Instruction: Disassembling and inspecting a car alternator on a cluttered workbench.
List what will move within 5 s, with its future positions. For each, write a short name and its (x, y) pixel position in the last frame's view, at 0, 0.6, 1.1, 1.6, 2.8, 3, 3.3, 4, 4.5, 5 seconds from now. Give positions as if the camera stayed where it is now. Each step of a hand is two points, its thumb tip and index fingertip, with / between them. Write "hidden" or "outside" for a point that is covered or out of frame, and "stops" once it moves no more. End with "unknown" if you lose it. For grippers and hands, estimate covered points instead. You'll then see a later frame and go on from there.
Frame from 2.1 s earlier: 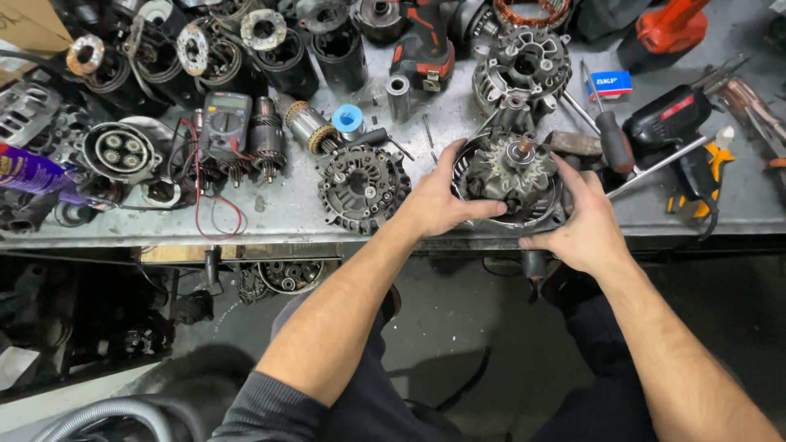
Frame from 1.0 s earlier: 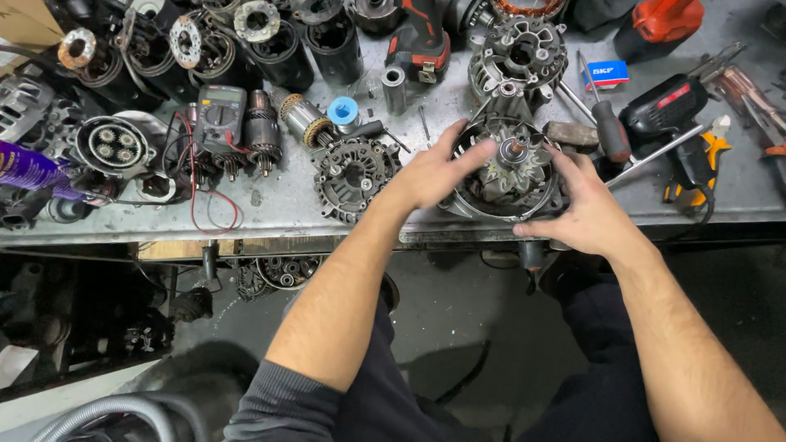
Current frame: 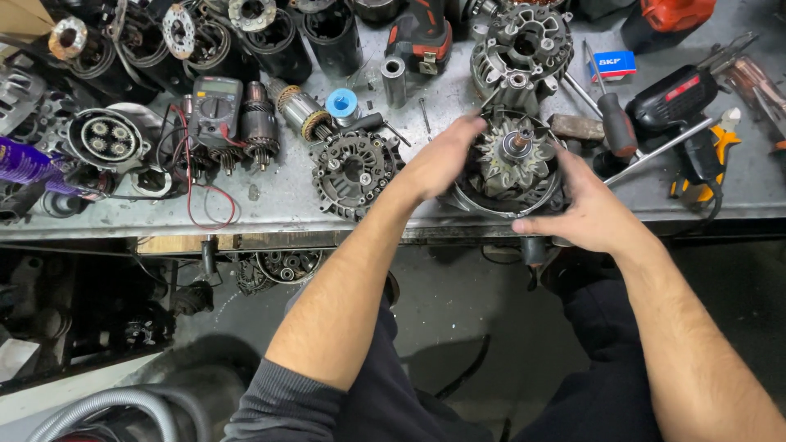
alternator front housing with rotor: (508, 167) (513, 166) (524, 171) (532, 195) (532, 195) (532, 195) (532, 195) (528, 186) (525, 180) (524, 182)
slotted alternator rear cover: (357, 174) (357, 174) (357, 174) (357, 174) (537, 142) (549, 134) (538, 147) (526, 146) stops
left hand: (474, 125)/(465, 107) (454, 101)/(432, 128) (458, 111)/(440, 145) (368, 99)/(357, 106) (492, 119)/(486, 102) (536, 115)/(523, 99) (516, 129)/(503, 117) (463, 113)/(461, 110) (463, 112)/(468, 120) (459, 105)/(470, 113)
right hand: (518, 228)/(546, 139) (576, 151)/(582, 157) (576, 156)/(581, 158) (552, 180)/(572, 168) (537, 218)/(615, 89) (531, 205)/(600, 90) (526, 205)/(574, 103) (531, 200)/(565, 109) (524, 198)/(571, 115) (516, 199)/(572, 114)

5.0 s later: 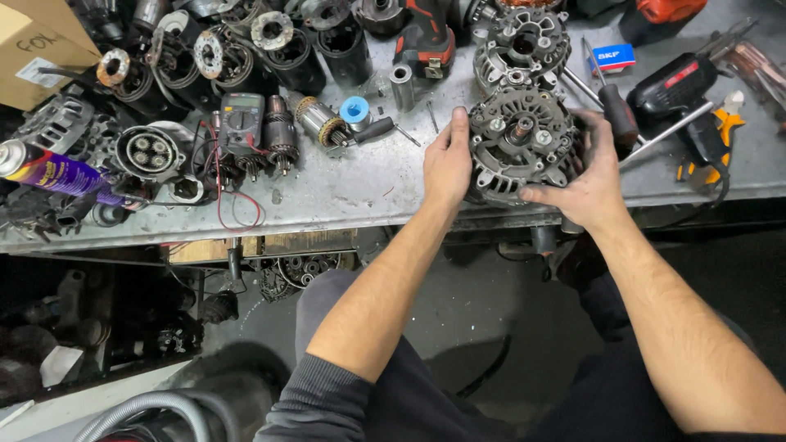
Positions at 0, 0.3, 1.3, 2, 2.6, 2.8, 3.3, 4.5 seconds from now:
alternator front housing with rotor: (516, 174) (516, 175) (513, 176) (516, 172) (512, 173) (512, 173) (507, 174) (487, 179)
right hand: (520, 196)/(570, 111) (562, 160)/(576, 110) (537, 186)/(563, 107) (529, 181)/(565, 106) (532, 183)/(564, 103) (531, 183)/(564, 109) (537, 178)/(564, 103) (519, 185)/(567, 99)

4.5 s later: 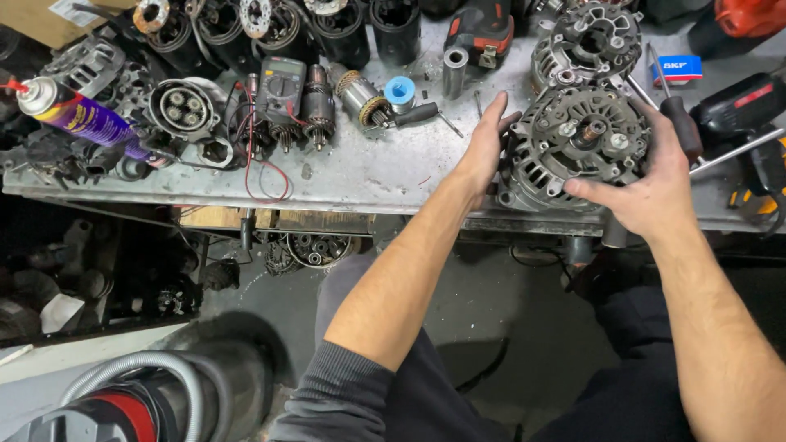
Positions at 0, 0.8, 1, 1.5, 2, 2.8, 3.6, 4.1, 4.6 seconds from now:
alternator front housing with rotor: (562, 178) (579, 177) (586, 175) (572, 174) (565, 178) (561, 180) stops
slotted alternator rear cover: (581, 141) (599, 140) (607, 137) (596, 139) (585, 148) (576, 147) stops
left hand: (500, 94)/(521, 113) (546, 118)/(528, 124) (557, 127)/(535, 124) (546, 112)/(537, 114) (508, 76)/(510, 102) (476, 71)/(507, 106) (482, 73)/(507, 115) (493, 74)/(497, 91) (504, 88)/(484, 107)
right hand: (566, 189)/(631, 105) (620, 178)/(653, 82) (622, 174)/(657, 79) (699, 144)/(656, 95) (702, 136)/(651, 133) (682, 135)/(663, 155) (662, 144)/(649, 164) (652, 149)/(642, 152) (652, 147)/(651, 143)

